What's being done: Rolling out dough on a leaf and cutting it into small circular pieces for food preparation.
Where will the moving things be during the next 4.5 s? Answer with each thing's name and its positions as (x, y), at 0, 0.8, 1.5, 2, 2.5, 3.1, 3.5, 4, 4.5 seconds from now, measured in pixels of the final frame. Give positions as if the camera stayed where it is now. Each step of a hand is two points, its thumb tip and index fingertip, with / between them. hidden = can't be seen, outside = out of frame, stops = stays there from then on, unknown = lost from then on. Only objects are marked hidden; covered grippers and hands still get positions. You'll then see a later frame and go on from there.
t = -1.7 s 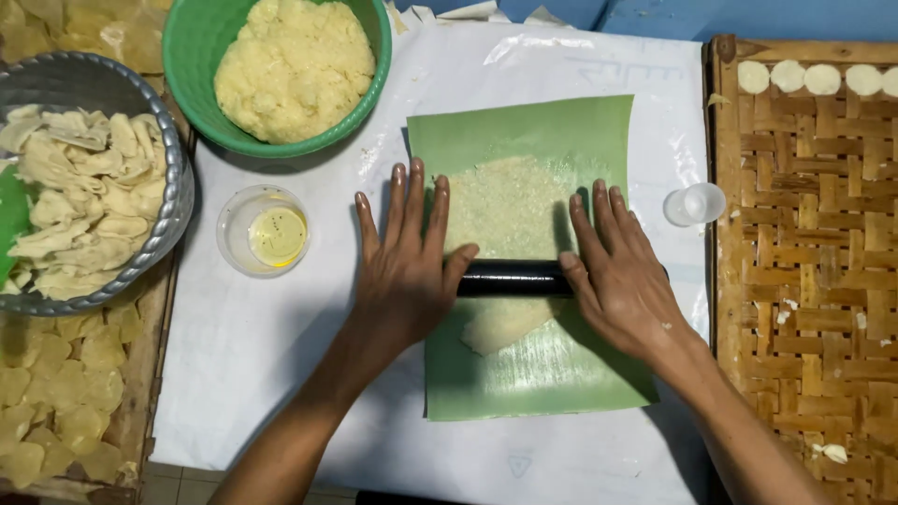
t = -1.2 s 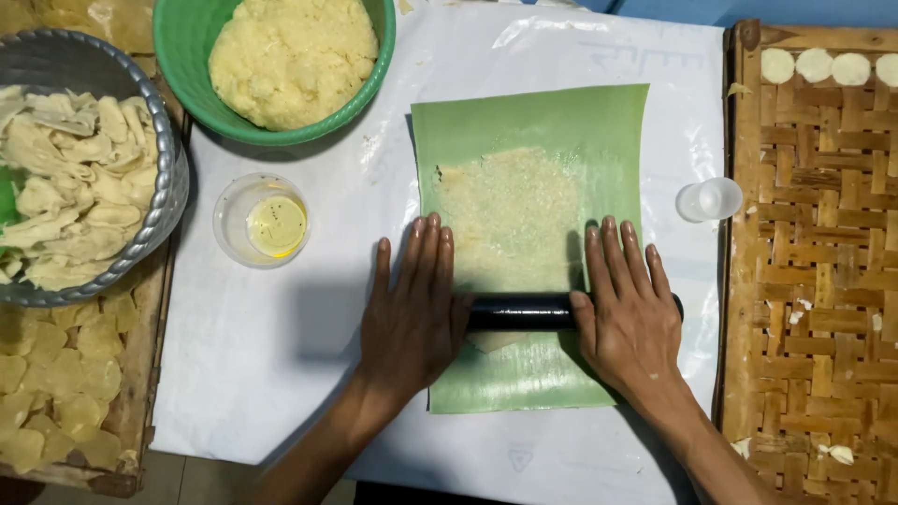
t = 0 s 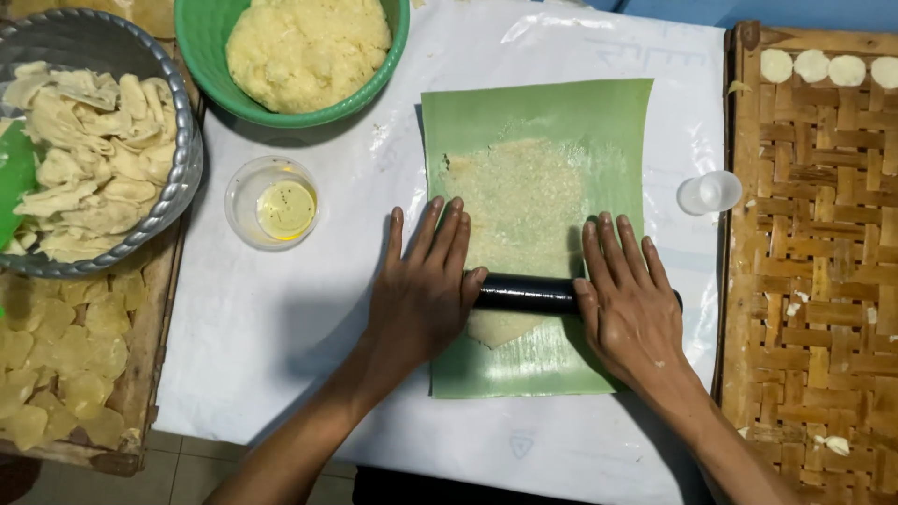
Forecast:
black rolling pin: (533, 295) (500, 237) (489, 268) (482, 252) (497, 284) (503, 278) (514, 318) (512, 356) (487, 303)
left hand: (490, 267)/(467, 216) (400, 332)/(385, 285) (432, 337)/(405, 295) (431, 266)/(401, 219) (445, 320)/(431, 279) (464, 239)/(422, 179) (460, 354)/(448, 301) (438, 379)/(438, 334) (421, 342)/(413, 306)
right hand: (576, 280)/(584, 225) (520, 372)/(498, 335) (529, 305)/(524, 275) (472, 211)/(461, 162) (518, 293)/(509, 233) (541, 231)/(566, 172) (568, 353)/(581, 296) (583, 416)/(590, 380) (598, 396)/(580, 372)

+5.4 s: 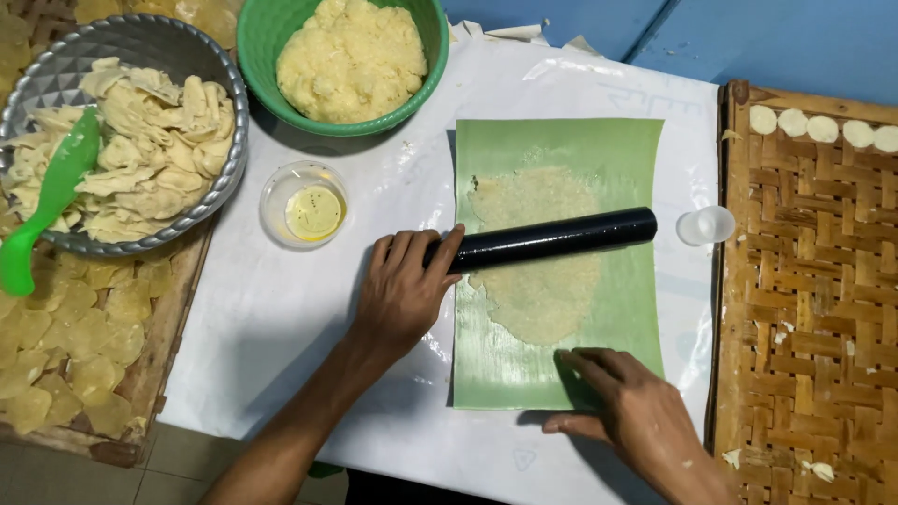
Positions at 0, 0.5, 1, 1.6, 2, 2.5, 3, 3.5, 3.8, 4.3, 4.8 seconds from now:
black rolling pin: (522, 243) (523, 252) (522, 333) (521, 272) (487, 238) (484, 226) (514, 285) (511, 247) (510, 265) (511, 247) (521, 288)
left hand: (461, 271)/(459, 229) (480, 217)/(459, 166) (479, 389)/(458, 347) (472, 312)/(462, 268) (483, 278)/(453, 223) (479, 265)/(442, 207) (470, 300)/(478, 275) (504, 227)/(473, 172) (505, 268)/(471, 209) (506, 276)/(489, 221) (500, 301)/(494, 261)
right hand: (548, 431)/(564, 352) (551, 192)/(566, 150) (552, 405)/(560, 349) (569, 289)/(565, 231) (498, 218)/(495, 177) (476, 159)/(488, 116) (551, 322)/(552, 272) (523, 244)/(538, 184) (527, 277)/(540, 219) (525, 211)/(546, 159) (550, 315)/(563, 262)

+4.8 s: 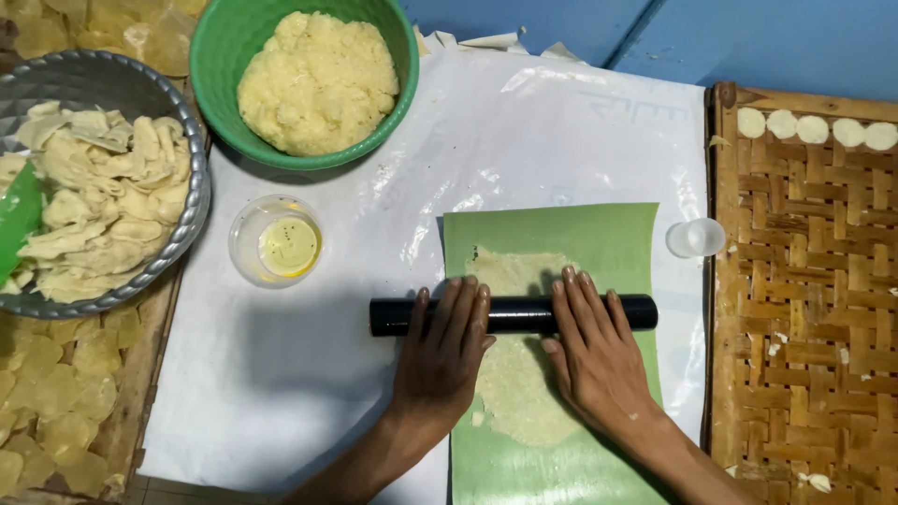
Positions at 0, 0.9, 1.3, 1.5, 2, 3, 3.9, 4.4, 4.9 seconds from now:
black rolling pin: (514, 314) (486, 166) (474, 148) stops
small translucent cutter cup: (695, 238) (695, 238) (695, 238) (712, 228) (626, 239) (527, 250) (590, 255) (566, 252) (609, 248)
left hand: (491, 328)/(484, 289) (477, 195)/(454, 152) (478, 196)/(478, 169) (484, 199)/(493, 178) (482, 198)/(498, 186) (481, 197)/(493, 190) (487, 197)/(493, 201) stops
right hand: (545, 341)/(557, 284) (622, 215)/(626, 181) (645, 232)/(644, 188) (716, 280)/(698, 219) (615, 269)/(645, 236) (521, 272)/(536, 242) (577, 272)/(601, 244) (550, 270)/(583, 260) (592, 259)/(612, 242)

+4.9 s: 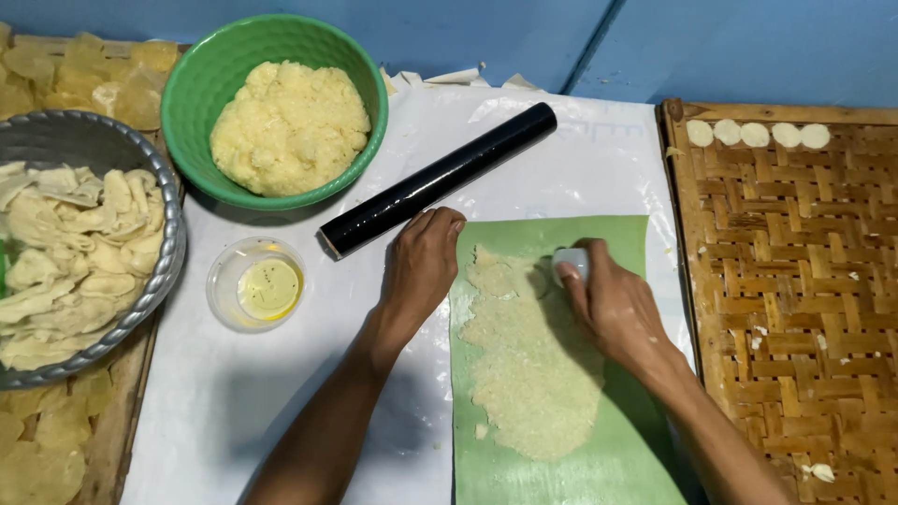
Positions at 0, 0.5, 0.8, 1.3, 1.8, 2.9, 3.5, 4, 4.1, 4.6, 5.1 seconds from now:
small translucent cutter cup: (570, 265) (567, 297) (560, 296) (503, 328) (490, 310) (522, 322) (576, 345) (568, 331) (567, 336) (541, 380) (500, 374)
right hand: (556, 274)/(571, 257) (556, 314)/(576, 289) (550, 310)/(576, 300) (490, 346)/(509, 308) (475, 334)/(500, 311) (507, 337)/(529, 318) (566, 360)/(578, 329) (550, 352)/(578, 329) (552, 354)/(576, 327) (530, 398)/(541, 359) (483, 395)/(506, 366)

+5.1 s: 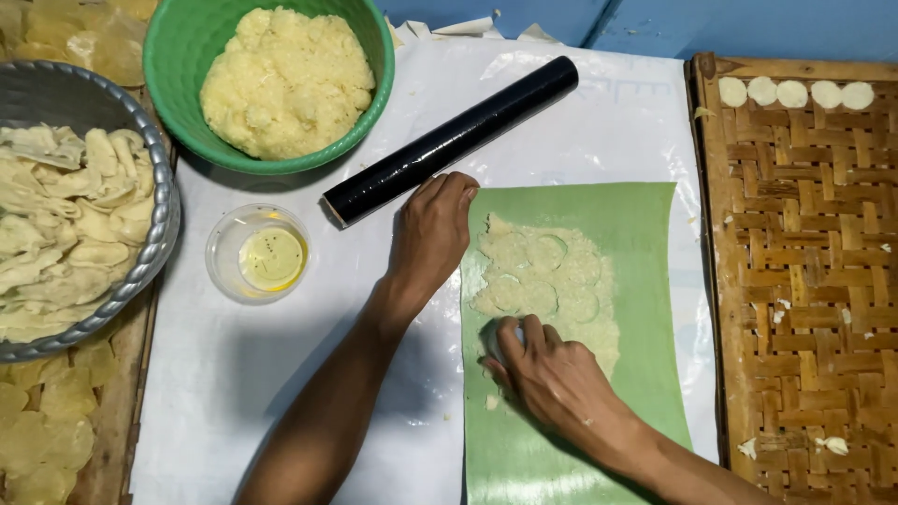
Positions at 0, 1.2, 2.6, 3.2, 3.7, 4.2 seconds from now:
green banana leaf: (570, 334) (570, 334) (537, 281) stops
flattened dough sheet: (546, 320) (546, 320) (507, 270) stops
small translucent cutter cup: (505, 338) (543, 339) (524, 291) (513, 283) (572, 284) (553, 282)
small dough circle: (547, 250) (547, 250) (499, 200) stops
left hand: (467, 192)/(472, 196) (469, 192)/(472, 194) (396, 155)/(408, 156) stops
right hand: (487, 360)/(511, 330) (527, 355)/(550, 333) (518, 312)/(529, 277) (499, 303)/(525, 269) (565, 303)/(580, 271) (537, 303)/(562, 276)

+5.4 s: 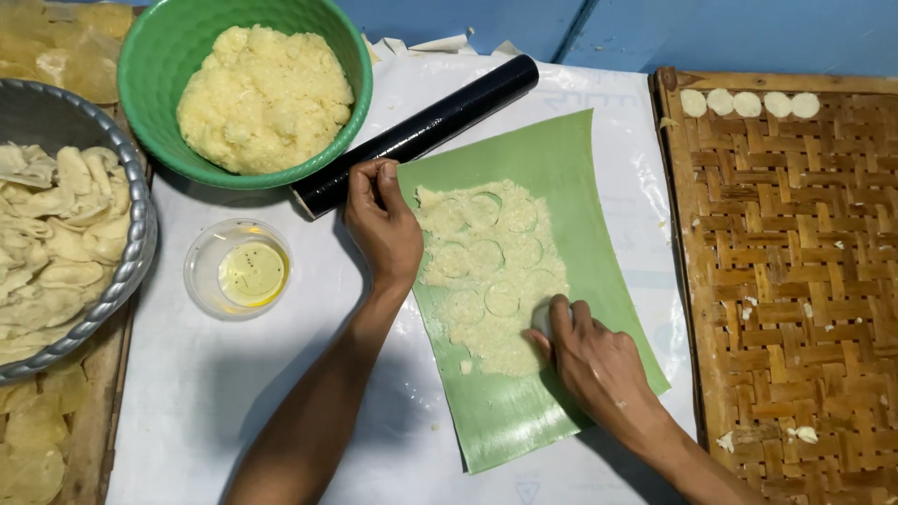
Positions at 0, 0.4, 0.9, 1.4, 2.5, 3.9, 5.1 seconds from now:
green banana leaf: (519, 286) (519, 286) (519, 286) (519, 286) (530, 304) (560, 274) (523, 257)
flattened dough sheet: (494, 276) (494, 276) (494, 276) (494, 276) (503, 293) (529, 258) (500, 240)
small translucent cutter cup: (547, 318) (531, 332) (515, 328) (484, 335) (639, 237) hidden hidden
small dough circle: (483, 209) (483, 209) (483, 209) (483, 209) (489, 224) (591, 199) (667, 140)
left hand: (385, 169)/(395, 173) (384, 165)/(394, 170) (382, 166)/(390, 169) (381, 166)/(391, 169) (406, 242)/(412, 243) (442, 189)/(456, 184) (413, 174)/(427, 172)
right hand: (530, 335)/(559, 307) (515, 351)/(540, 314) (497, 345)/(527, 316) (467, 357)/(491, 323) (617, 248)/(656, 196) (615, 210)/(620, 197) (682, 142)/(691, 137)

